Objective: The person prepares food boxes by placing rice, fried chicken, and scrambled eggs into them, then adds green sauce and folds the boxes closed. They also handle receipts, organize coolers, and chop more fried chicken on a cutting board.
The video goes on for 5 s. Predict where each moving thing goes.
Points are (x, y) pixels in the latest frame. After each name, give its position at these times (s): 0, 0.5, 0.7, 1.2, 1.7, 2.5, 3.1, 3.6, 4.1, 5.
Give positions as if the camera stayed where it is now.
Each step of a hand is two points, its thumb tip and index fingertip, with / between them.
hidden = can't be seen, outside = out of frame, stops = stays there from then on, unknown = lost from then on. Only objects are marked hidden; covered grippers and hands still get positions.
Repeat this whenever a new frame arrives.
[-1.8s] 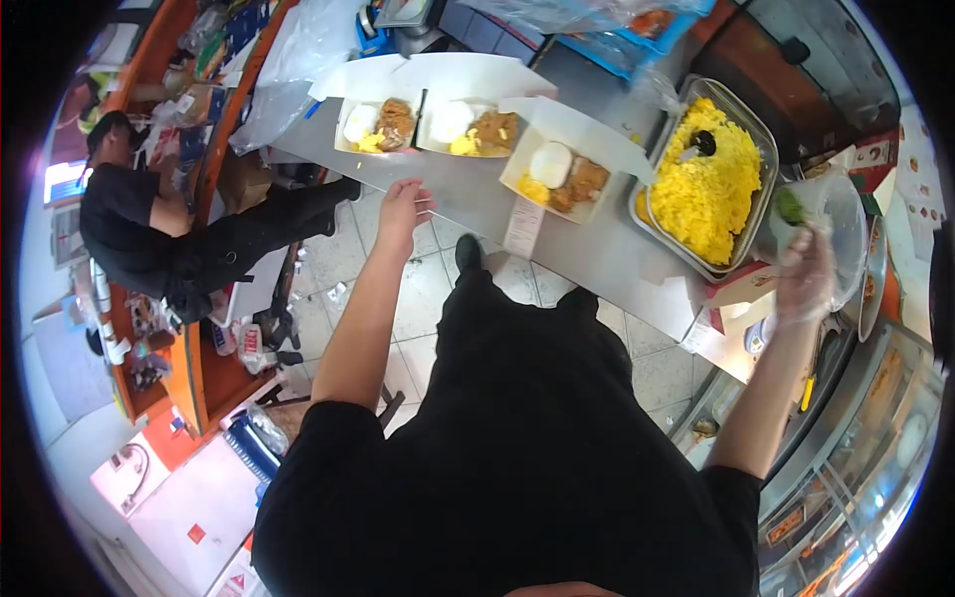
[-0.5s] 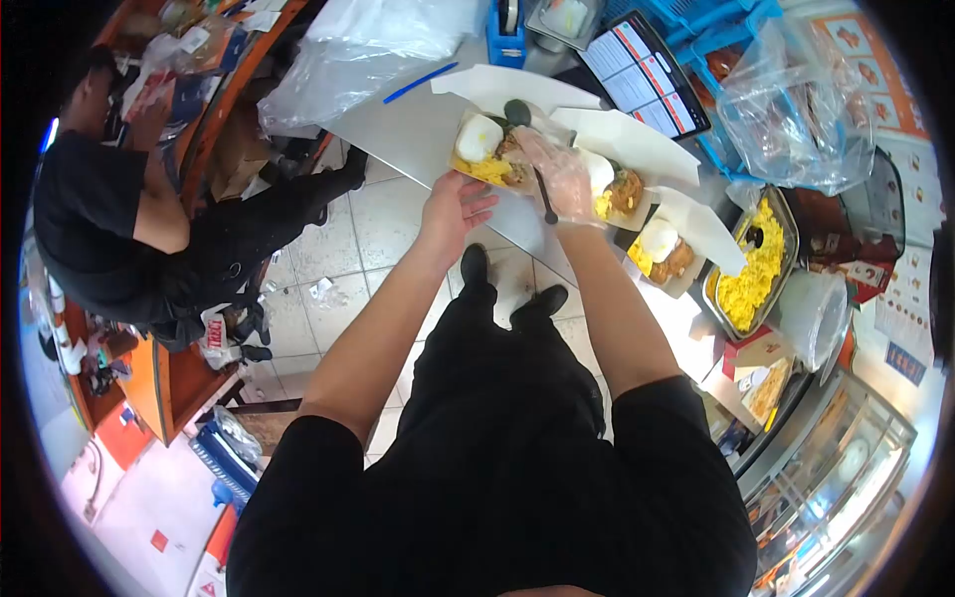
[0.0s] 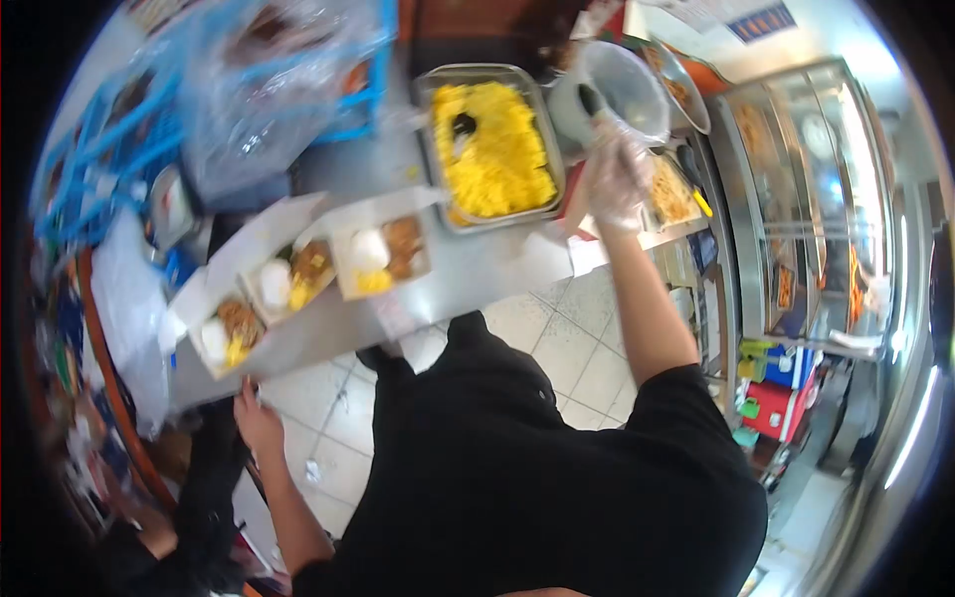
black sauce spoon: (589, 101) (567, 76) (552, 81) (570, 82) (629, 87) (450, 209) (603, 80) hidden hidden hidden
left hand: (262, 406)/(244, 377) (400, 434)/(400, 433) (442, 369)/(433, 365) (444, 428)/(438, 428) (398, 394)/(388, 391) (326, 470)/(326, 469) (378, 439)/(382, 437) (368, 413)/(369, 414) (151, 177)/(147, 172) (124, 197)/(126, 199)
right hand: (598, 132)/(594, 129) (583, 79)/(588, 85) (574, 94)/(575, 98) (579, 74)/(575, 81) (661, 89)/(646, 86) (463, 217)/(459, 216) (637, 79)/(642, 69) (481, 285)/(468, 278) (495, 252)/(489, 241) (431, 317)/(437, 309)

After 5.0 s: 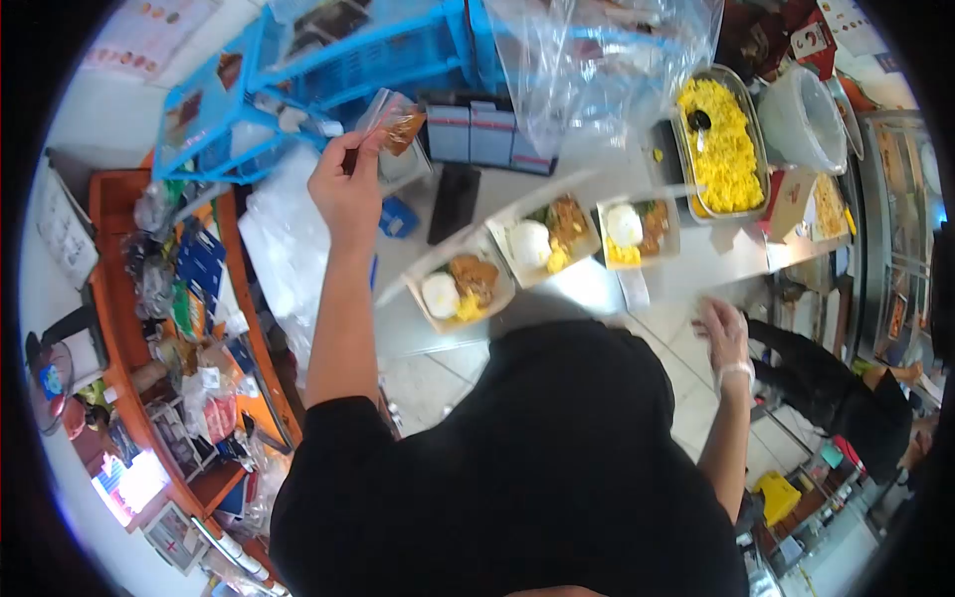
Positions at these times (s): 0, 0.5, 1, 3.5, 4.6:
small clear sauce packet: (397, 124) (519, 226) (488, 280) hidden hidden
left hand: (375, 131)/(372, 133) (528, 248)/(510, 254) (498, 326)/(479, 313) (799, 450)/(800, 450) unknown
right hand: (707, 305)/(704, 297) (679, 273)/(671, 266) (620, 133)/(606, 122) (642, 459)/(635, 459) (703, 391)/(697, 394)

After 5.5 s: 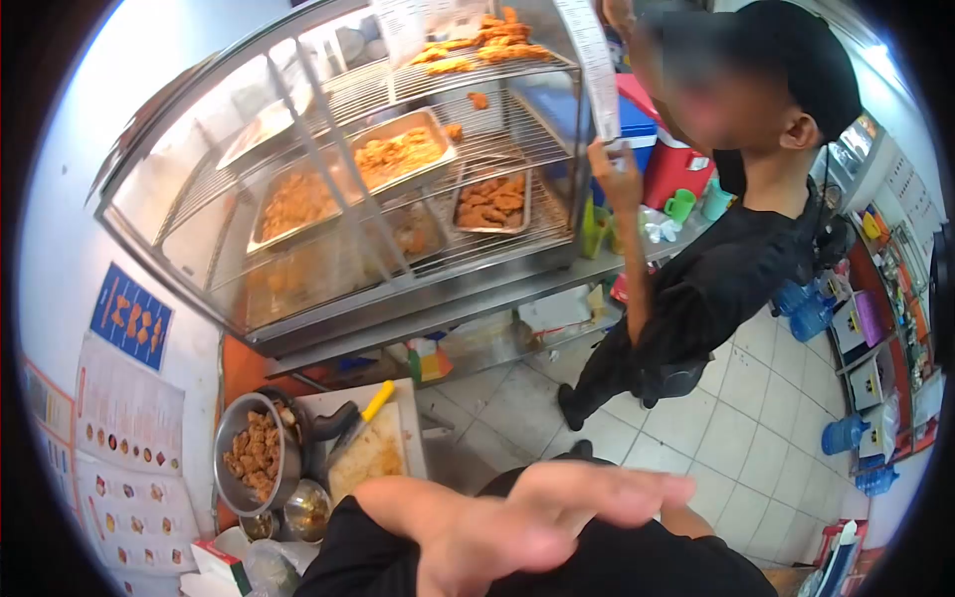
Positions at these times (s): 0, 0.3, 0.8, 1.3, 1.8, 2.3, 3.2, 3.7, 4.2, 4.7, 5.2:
left hand: outside/(521, 542) (694, 384)/(732, 235) (631, 235)/(622, 205) outside (505, 18)/outside (518, 36)/(513, 20) (682, 123)/(685, 106) (809, 274)/(814, 253) (541, 593)/(539, 589) (528, 591)/(528, 592) (449, 590)/(440, 582)
right hand: (626, 484)/(628, 480) (668, 470)/(671, 468) (653, 435)/(654, 433) (649, 393)/(646, 397) (628, 429)/(631, 428) (633, 392)/(635, 395) (690, 360)/(687, 361) (662, 382)/(663, 387) (672, 472)/(673, 468) (622, 423)/(625, 419) (664, 454)/(662, 448)

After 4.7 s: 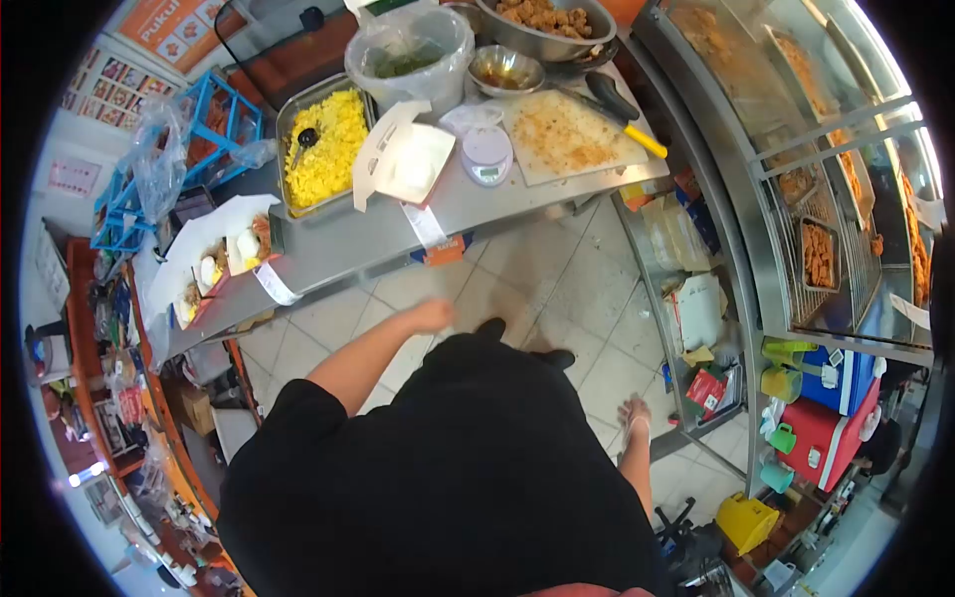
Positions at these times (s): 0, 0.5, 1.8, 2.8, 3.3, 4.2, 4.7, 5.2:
white paper food box: (380, 7) hidden (378, 86) (333, 246) (326, 244) (282, 245) (270, 240) (270, 240)
white paper food box: hidden hidden outside (366, 0) (544, 4) (326, 244) (339, 239) (339, 239)
left hand: (450, 317)/(445, 317) (462, 228)/(472, 218) (353, 130)/(340, 115) (327, 276)/(323, 253) (318, 259)/(319, 251) (277, 274)/(280, 249) (291, 303)/(298, 291) (478, 323)/(478, 314)
right hand: (632, 391)/(629, 393) (586, 437)/(590, 434) (594, 374)/(602, 372) outside (566, 50)/(605, 38) (378, 234)/(392, 224) (395, 255)/(413, 248) (528, 453)/(529, 454)

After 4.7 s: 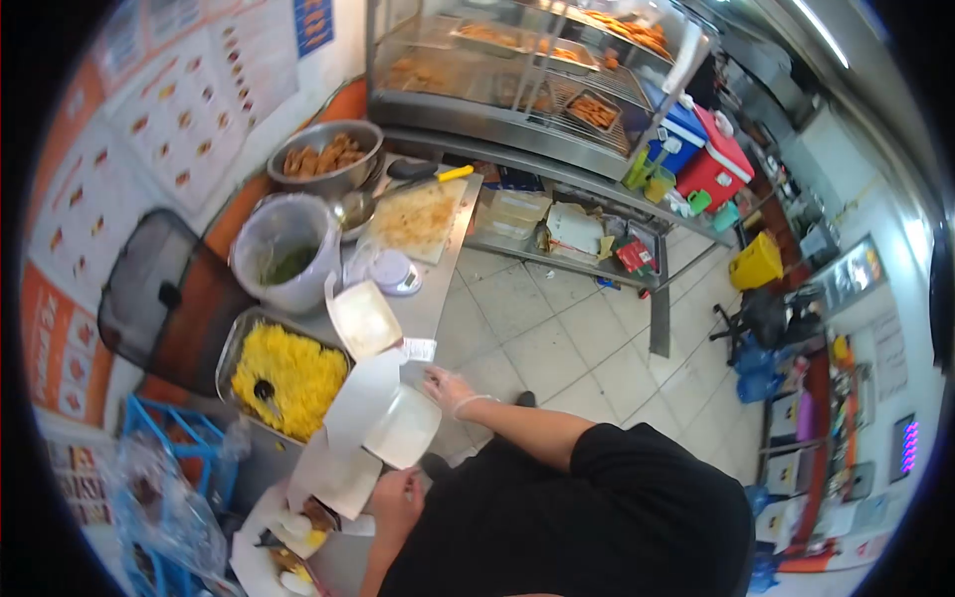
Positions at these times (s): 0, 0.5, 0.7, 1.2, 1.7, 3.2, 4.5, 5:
wrapped white rice ball: hidden (686, 101) (686, 101) (686, 101) (687, 102) (671, 250) (334, 484) hidden
wrapped white rice ball: hidden (677, 89) (677, 89) (677, 89) (677, 89) (666, 102) (372, 434) hidden
left hand: (416, 479)/(409, 466) (510, 360)/(501, 359) (472, 391)/(461, 397) (548, 276)/(542, 283) (628, 208)/(620, 213) (697, 234)/(680, 226) (354, 478)/(331, 471) (345, 479)/(330, 469)
right hand: (425, 380)/(427, 367) (619, 400)/(620, 402) (662, 424)/(661, 425) (665, 322)/(666, 322) (694, 109)/(699, 100) (667, 92)/(663, 96) (378, 445)/(363, 421) (370, 433)/(361, 413)

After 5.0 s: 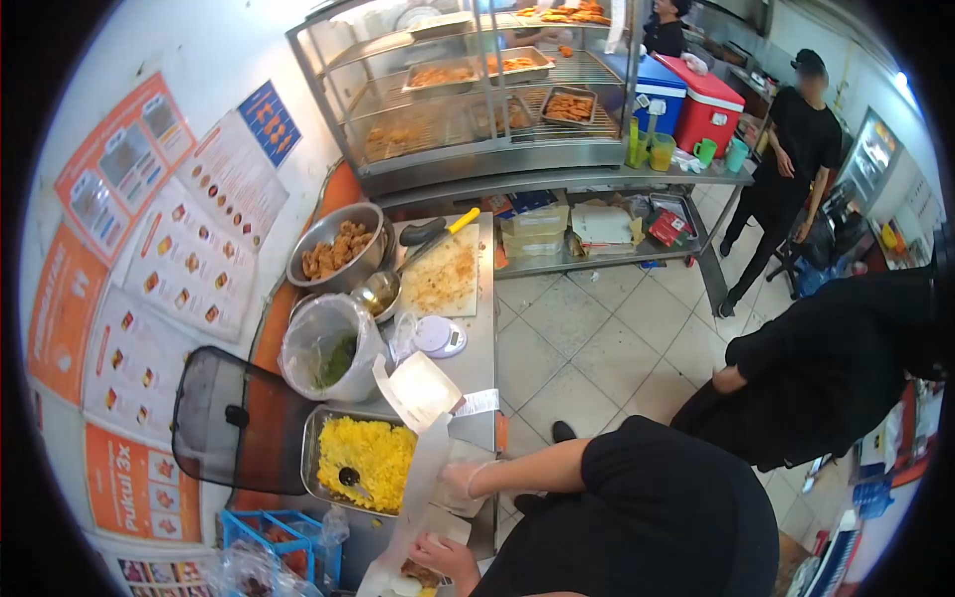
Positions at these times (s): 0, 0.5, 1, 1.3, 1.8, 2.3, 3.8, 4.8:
white paper food box: (434, 533) (425, 496) stops
order receipt with QR code: outside outside outside outside outside (571, 8) (578, 363) hidden
fried chicken piece: hidden hidden hidden hidden hidden hidden (320, 274) (429, 285)
left hand: (441, 538)/(424, 533) (530, 345)/(525, 328) (521, 193)/(514, 171) (489, 116)/(480, 98) (550, 112)/(541, 92) (570, 148)/(550, 138) (590, 363)/(594, 360) (650, 392)/(654, 391)
right hand: (455, 491)/(443, 474) (597, 335)/(594, 334) (622, 292)/(621, 296) (594, 215)/(590, 217) (575, 19)/(577, 14) (569, 34)/(567, 38) (326, 264)/(312, 263) (324, 265)/(314, 263)

